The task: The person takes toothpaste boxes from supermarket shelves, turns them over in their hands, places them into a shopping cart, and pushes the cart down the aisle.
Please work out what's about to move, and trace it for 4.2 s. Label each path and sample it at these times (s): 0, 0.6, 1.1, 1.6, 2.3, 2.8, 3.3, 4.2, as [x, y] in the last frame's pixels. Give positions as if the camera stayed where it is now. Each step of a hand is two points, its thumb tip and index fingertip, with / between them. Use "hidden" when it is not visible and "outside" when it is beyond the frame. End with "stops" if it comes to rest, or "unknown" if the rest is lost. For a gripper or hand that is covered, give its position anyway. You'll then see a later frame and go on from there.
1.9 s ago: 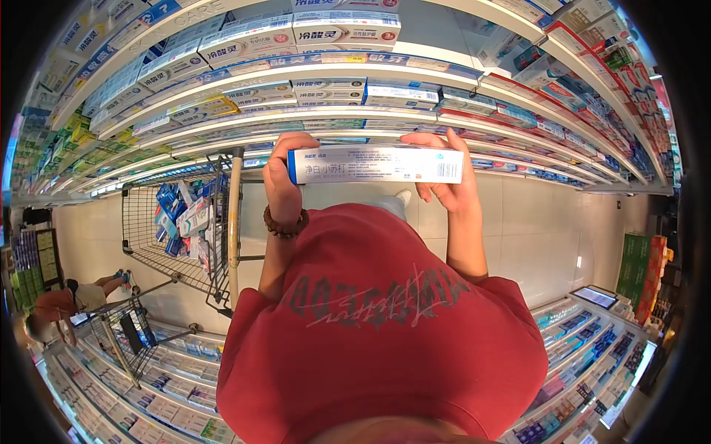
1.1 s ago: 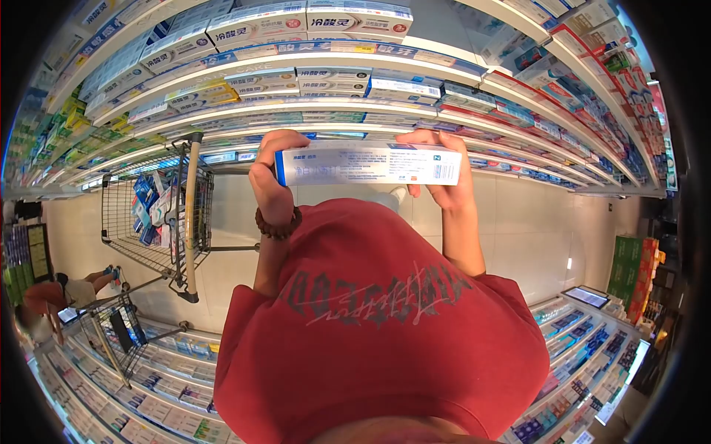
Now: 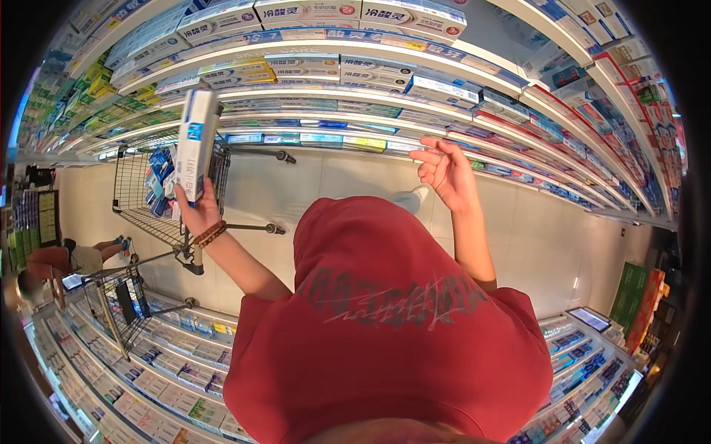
white and blue toothpaste box: [197, 142] [180, 184] [188, 187] [185, 187] [175, 197] stops
purple patterned toothpaste box: [443, 90] [443, 90] [437, 85] [376, 74] [255, 113] [236, 118] [257, 111] [269, 105]
left hand: [176, 187]/[183, 174] [192, 178]/[175, 188] [194, 181]/[197, 187] [197, 182]/[204, 188] [220, 126]/[215, 92] [184, 134]/[173, 99] [201, 126]/[192, 90] [209, 116]/[204, 80]
right hand: [445, 144]/[422, 142] [429, 149]/[416, 151] [384, 78]/[388, 63] [388, 73]/[386, 64] [257, 117]/[246, 81] [232, 118]/[234, 85] [250, 112]/[261, 71] [265, 109]/[279, 61]

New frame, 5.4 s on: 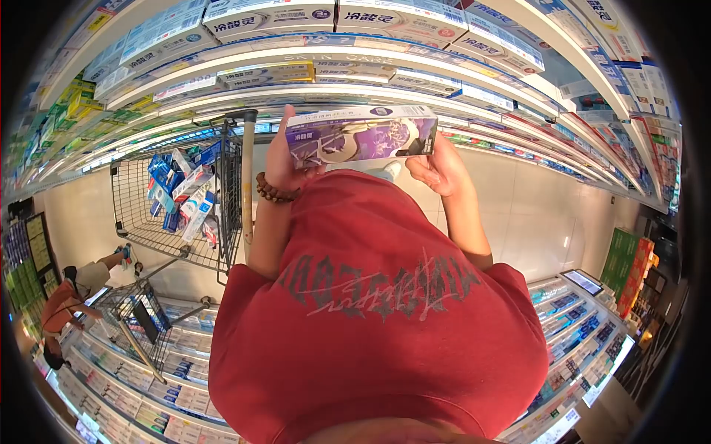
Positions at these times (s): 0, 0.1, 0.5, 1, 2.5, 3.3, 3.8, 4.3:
purple patterned toothpaste box: [361, 137] [362, 133] [407, 128] [412, 139] [301, 159] [213, 180] [178, 200] [164, 220]
left hand: [279, 111]/[332, 128] [274, 112]/[338, 129] [333, 148]/[380, 156] [347, 143]/[393, 153] [302, 104]/[300, 85] [292, 200]/[260, 175] [191, 222]/[187, 218] [171, 233]/[171, 218]
right hand: [423, 123]/[404, 137] [428, 112]/[404, 126] [441, 73]/[399, 85] [401, 99]/[393, 102] [349, 190]/[332, 157] [284, 189]/[264, 170] [268, 147]/[252, 132] [344, 101]/[341, 76]

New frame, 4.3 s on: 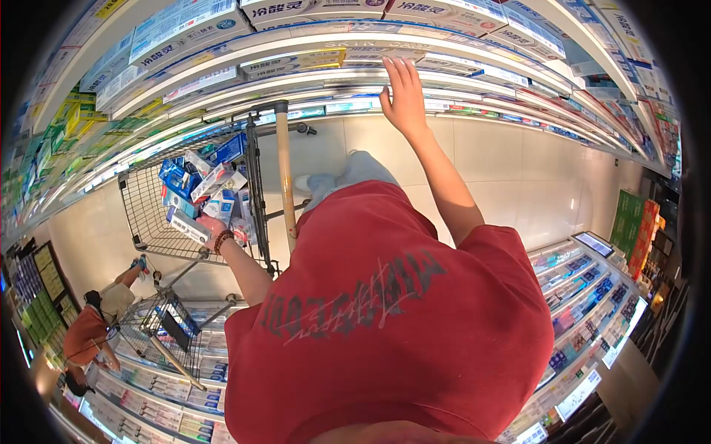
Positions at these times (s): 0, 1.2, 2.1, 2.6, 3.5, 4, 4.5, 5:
white toothpaste box with gold emblem: [384, 55] [414, 190] [425, 192] [417, 187] [438, 187] [457, 198] [462, 201] [433, 206]
left hand: [198, 238]/[195, 223] [379, 200]/[374, 158] [382, 214]/[378, 171] [380, 214]/[348, 161] [418, 219]/[406, 168] [433, 224]/[429, 177] [443, 198]/[430, 180] [397, 196]/[392, 196]
right hand: [389, 87]/[387, 63] [441, 164]/[426, 145] [481, 172]/[466, 152] [471, 162]/[445, 147] [491, 167]/[459, 149] [503, 186]/[479, 169] [496, 201]/[482, 195] [479, 191]/[456, 191]

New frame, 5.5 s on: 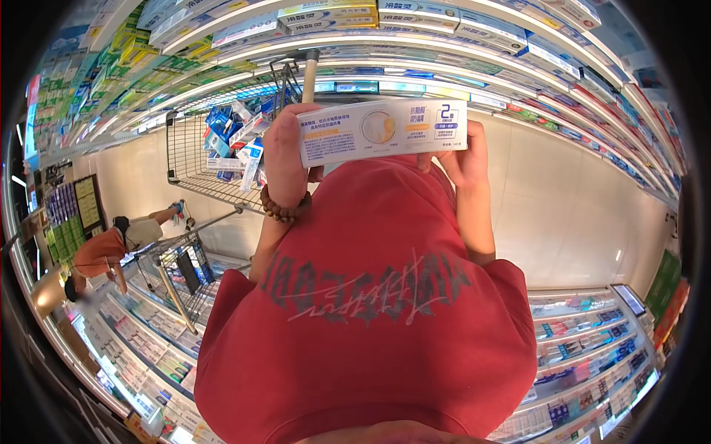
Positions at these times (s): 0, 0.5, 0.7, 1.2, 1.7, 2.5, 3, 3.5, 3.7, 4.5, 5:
white toothpaste box with gold emblem: [382, 131] [354, 131] [360, 127] [401, 125] [434, 124] [429, 110] [385, 104] [369, 103] [379, 100] [438, 83] [401, 70]
left hand: [283, 113]/[322, 115] [247, 124]/[296, 116] [257, 115]/[301, 111] [302, 92]/[341, 97] [347, 76]/[377, 88] [358, 109]/[367, 71] [309, 117]/[320, 81] [297, 120]/[304, 87] [309, 114]/[316, 81] [376, 68]/[385, 43] [336, 71]/[341, 44]
right hand: [466, 118]/[425, 121] [443, 111]/[405, 108] [453, 111]/[417, 106] [483, 129]/[455, 119] [506, 140]/[484, 127] [505, 123]/[481, 97] [471, 100]/[441, 81] [456, 88]/[422, 77] [464, 90]/[432, 76] [515, 106]/[489, 80] [484, 73]/[451, 56]

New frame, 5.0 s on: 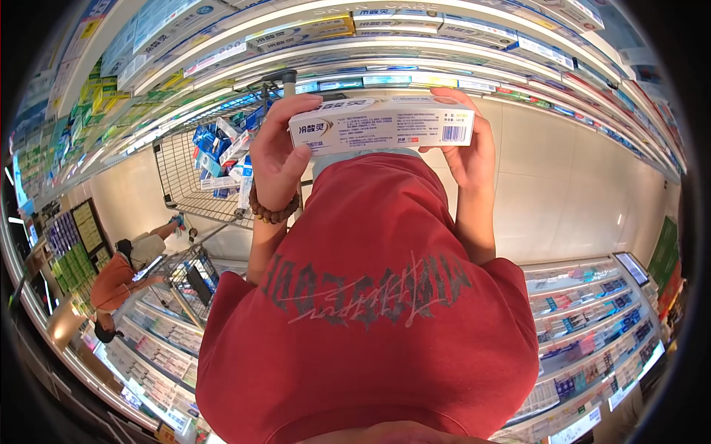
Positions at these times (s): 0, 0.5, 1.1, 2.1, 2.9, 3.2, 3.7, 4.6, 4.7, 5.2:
white toothpaste box with gold emblem: [382, 124] [331, 138] [358, 156] [402, 159] [348, 171] [352, 177] [392, 184] [431, 180] [425, 177] [388, 164]
left hand: [312, 147]/[314, 104] [275, 174]/[272, 130] [291, 181]/[293, 133] [328, 172]/[337, 122] [284, 200]/[284, 151] [286, 206]/[287, 155] [319, 203]/[323, 151] [354, 191]/[362, 133] [348, 190]/[355, 133] [313, 191]/[317, 133]
right hand: [472, 111]/[435, 88] [430, 100]/[392, 86] [458, 127]/[421, 105] [490, 149]/[461, 120] [446, 129]/[410, 111] [450, 137]/[413, 118] [481, 158]/[447, 132] [505, 168]/[479, 140] [501, 162]/[475, 135] [478, 142]/[442, 114]

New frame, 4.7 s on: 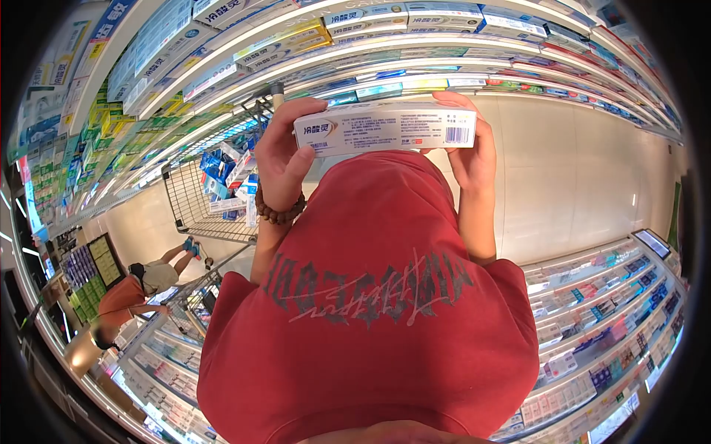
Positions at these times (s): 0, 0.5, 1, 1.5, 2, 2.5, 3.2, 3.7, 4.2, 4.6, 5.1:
white toothpaste box with gold emblem: [384, 128] [348, 123] [313, 121] [223, 163] [221, 197] [194, 189] hidden hidden hidden hidden hidden
white and yellow toothpaste box: [280, 38] [280, 38] [280, 38] [280, 38] [280, 38] [281, 43] [261, 112] [260, 135] [247, 131] [236, 136] [259, 143]
left hand: [310, 149]/[317, 105] [280, 157]/[285, 113] [286, 173]/[250, 121] [213, 192]/[219, 188] [218, 207]/[225, 192] [210, 198]/[215, 183] [200, 153]/[200, 140] [177, 152]/[207, 127] [166, 150]/[197, 126] [158, 163]/[185, 137] [172, 169]/[201, 142]
right hand: [472, 113]/[440, 94] [442, 97]/[404, 82] [409, 86]/[377, 66] [359, 97]/[350, 84] [311, 59]/[305, 39] [313, 39]/[302, 28] [295, 121]/[293, 92] [313, 92]/[303, 99] [318, 69]/[288, 88] [301, 69]/[274, 90] [337, 77]/[304, 96]

